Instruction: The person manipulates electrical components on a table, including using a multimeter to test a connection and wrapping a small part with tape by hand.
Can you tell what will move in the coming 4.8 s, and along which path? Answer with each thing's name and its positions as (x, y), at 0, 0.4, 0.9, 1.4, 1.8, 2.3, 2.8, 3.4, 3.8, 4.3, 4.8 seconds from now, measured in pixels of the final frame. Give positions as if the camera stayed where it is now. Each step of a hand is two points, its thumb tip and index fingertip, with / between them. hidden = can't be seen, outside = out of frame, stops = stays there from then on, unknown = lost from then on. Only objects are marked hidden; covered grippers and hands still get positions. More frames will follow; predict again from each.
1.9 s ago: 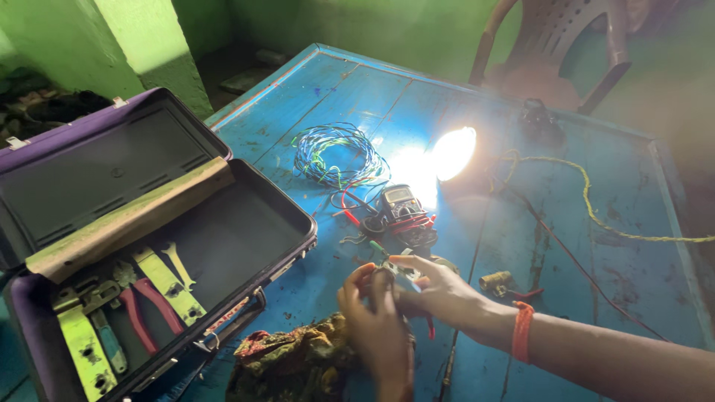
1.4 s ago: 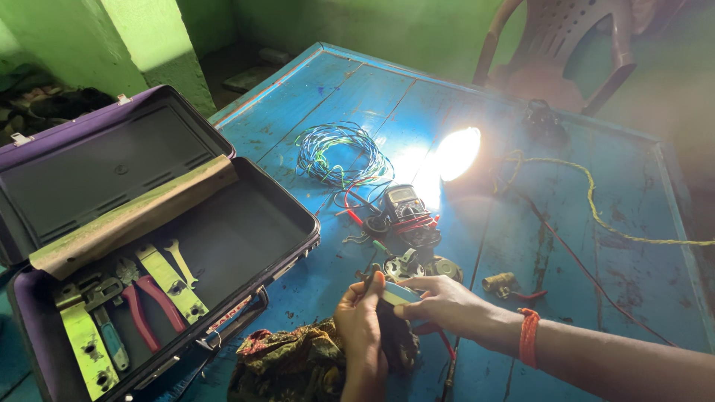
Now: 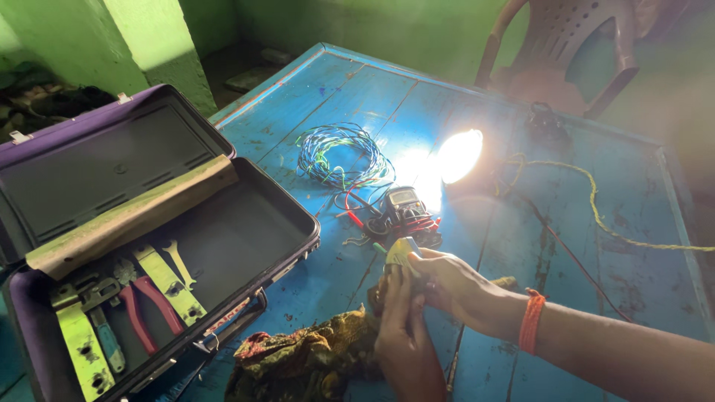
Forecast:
blue and yellow tape measure: (403, 256) (400, 287) (400, 279) (410, 283) (413, 279) (414, 270) (417, 276) (416, 250) (421, 262) (422, 262) (430, 270)
left hand: (416, 294)/(399, 263) (376, 267)/(389, 259) (375, 278)/(392, 275) (384, 275)/(381, 271) (392, 270)/(391, 255) (406, 276)/(407, 268) (406, 284)/(408, 274) (405, 281)/(404, 272) (397, 281)/(402, 273) (415, 288)/(418, 279) (401, 283)/(401, 278)
right hand: (410, 253)/(396, 255) (399, 284)/(390, 280) (408, 288)/(403, 274) (412, 256)/(390, 249) (418, 252)/(397, 257) (420, 243)/(393, 245) (425, 249)/(408, 263) (427, 226)/(407, 236) (431, 234)/(409, 245) (433, 231)/(411, 243) (427, 235)/(404, 251)

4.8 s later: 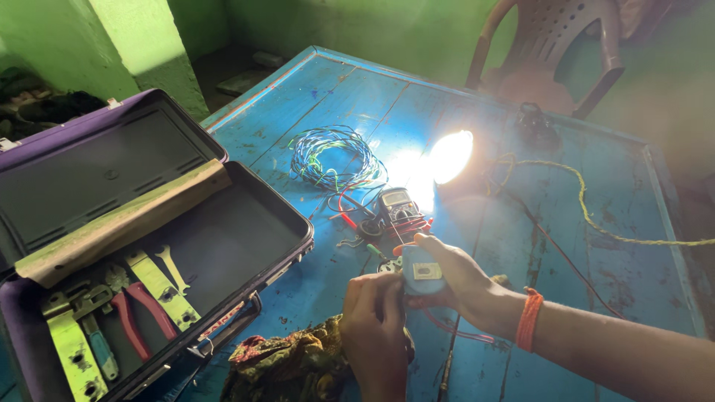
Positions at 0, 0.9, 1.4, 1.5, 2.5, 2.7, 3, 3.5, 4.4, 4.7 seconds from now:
blue and yellow tape measure: (423, 270) (418, 281) (413, 276) (412, 280) (407, 279) (404, 272) hidden hidden (426, 273) (425, 278)
left hand: (395, 284)/(395, 279) (414, 291)/(410, 284) (404, 295)/(400, 277) (405, 287)/(400, 283) (399, 283)/(393, 277) (399, 278)/(396, 286) (409, 289)/(404, 286) (408, 281)/(391, 249) (417, 276)/(414, 260) (404, 264)/(404, 254)
right hand: (420, 236)/(398, 253) (413, 242)/(402, 257) (413, 238)/(399, 241) (411, 241)/(399, 244) (407, 246)/(393, 250) (402, 246)/(392, 252) (409, 247)/(394, 249) (401, 245)/(388, 252) (424, 242)/(413, 260) (425, 248)/(419, 274)

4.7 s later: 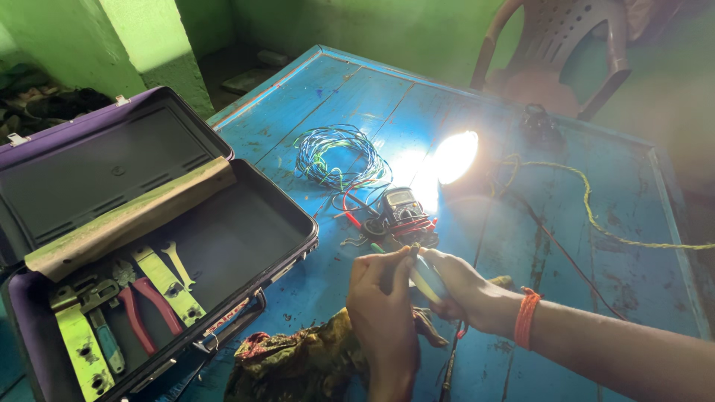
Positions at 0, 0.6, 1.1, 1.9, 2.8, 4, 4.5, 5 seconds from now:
blue and yellow tape measure: (427, 279) (420, 269) (421, 271) (430, 285) (410, 279) (407, 288) (414, 291) (409, 272)
left hand: (407, 265)/(407, 255) (426, 287)/(423, 281) (430, 287)/(427, 276) (410, 271)/(410, 275) (370, 259)/(376, 258) (366, 254)/(383, 264) (360, 250)/(354, 246) (400, 288)/(402, 266)
right hand: (427, 249)/(421, 275) (424, 244)/(419, 270) (428, 248)/(422, 269) (430, 256)/(423, 280) (393, 285)/(393, 263) (397, 258)/(396, 291) (409, 265)/(416, 298) (410, 248)/(404, 281)

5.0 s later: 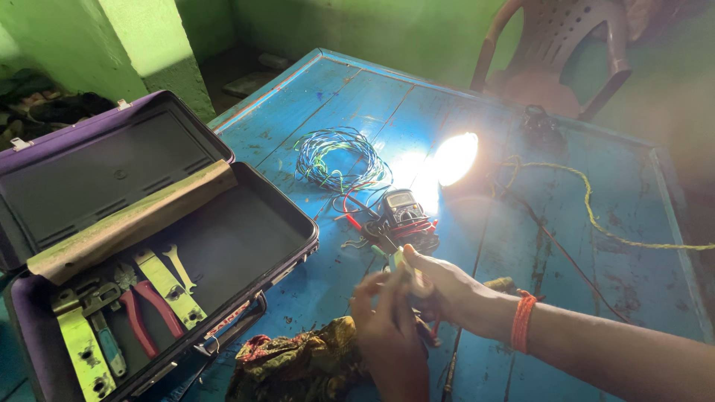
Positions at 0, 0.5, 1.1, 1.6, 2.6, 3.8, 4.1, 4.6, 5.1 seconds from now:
blue and yellow tape measure: (411, 274) (395, 274) (392, 258) (406, 285) (408, 270) (418, 223) (415, 233) (420, 221) (407, 223)
dark patterned cloth rag: (304, 360) (300, 363) (307, 367) (304, 363) (302, 357) (315, 350) (314, 353) (314, 355) (312, 345)
left hand: (403, 290)/(405, 268) (395, 287)/(394, 265) (369, 274)/(363, 261) (382, 265)/(375, 259) (390, 257)/(391, 249) (395, 260)/(413, 275) (402, 253)/(416, 264) (417, 271)/(427, 283) (360, 248)/(350, 261)
right hand: (413, 249)/(407, 282) (404, 264)/(391, 267) (403, 259)/(392, 260) (408, 247)/(387, 268) (411, 235)/(386, 255) (430, 190)/(408, 210) (424, 202)/(403, 222) (432, 190)/(412, 213) (414, 189)/(395, 210)

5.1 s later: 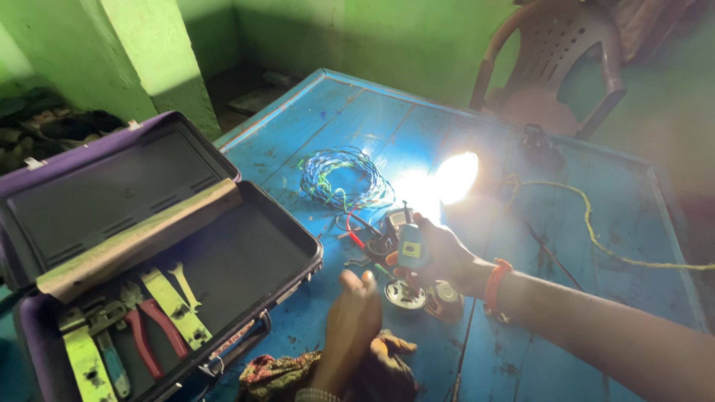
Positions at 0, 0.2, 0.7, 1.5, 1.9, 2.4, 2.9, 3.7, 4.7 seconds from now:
blue and yellow tape measure: (412, 248) (399, 255) (365, 266) (356, 316) (354, 329) (352, 341) (357, 343) (351, 332) (343, 315)
dark patterned cloth rag: (318, 374) (334, 351) (308, 343) (280, 318) (276, 332) (275, 341) (288, 342) (270, 344) (279, 343)
left hand: (366, 274)/(355, 287) (358, 277)/(375, 255) (351, 265)/(347, 258) (336, 312)/(332, 308) (333, 320)/(334, 315) (342, 325)/(339, 321) (341, 347)/(339, 344) (319, 319)/(315, 318) (341, 347)/(344, 338)
right hand: (419, 214)/(400, 235) (403, 224)/(386, 241) (384, 243)/(362, 252) (377, 294)/(357, 296) (374, 311)/(351, 318) (366, 322)/(344, 327) (381, 325)/(360, 325) (375, 311)/(355, 309) (364, 289)/(347, 295)

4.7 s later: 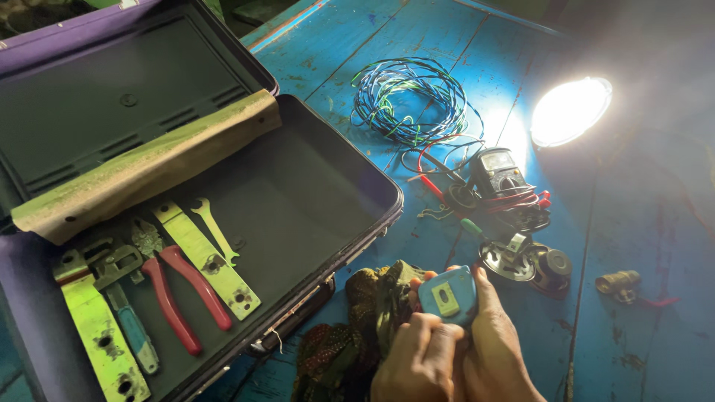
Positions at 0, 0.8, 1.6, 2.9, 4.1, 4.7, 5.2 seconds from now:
blue and yellow tape measure: (448, 297) (432, 294) (435, 305) (476, 284) (260, 244) (268, 274) (265, 282)
dark patterned cloth rag: (360, 329) (344, 339) (332, 344) (360, 341) (325, 387) stops
left hand: (452, 343)/(459, 332) (437, 321)/(428, 312) (425, 294)/(421, 286) (439, 342)/(450, 333) (232, 246)/(256, 234) (258, 288)/(250, 273) (236, 301)/(239, 290)
right hand: (482, 265)/(452, 269) (470, 276)/(437, 279) (450, 260)/(422, 267) (498, 239)/(471, 250) (252, 283)/(264, 241) (273, 301)/(271, 260) (275, 307)/(300, 276)

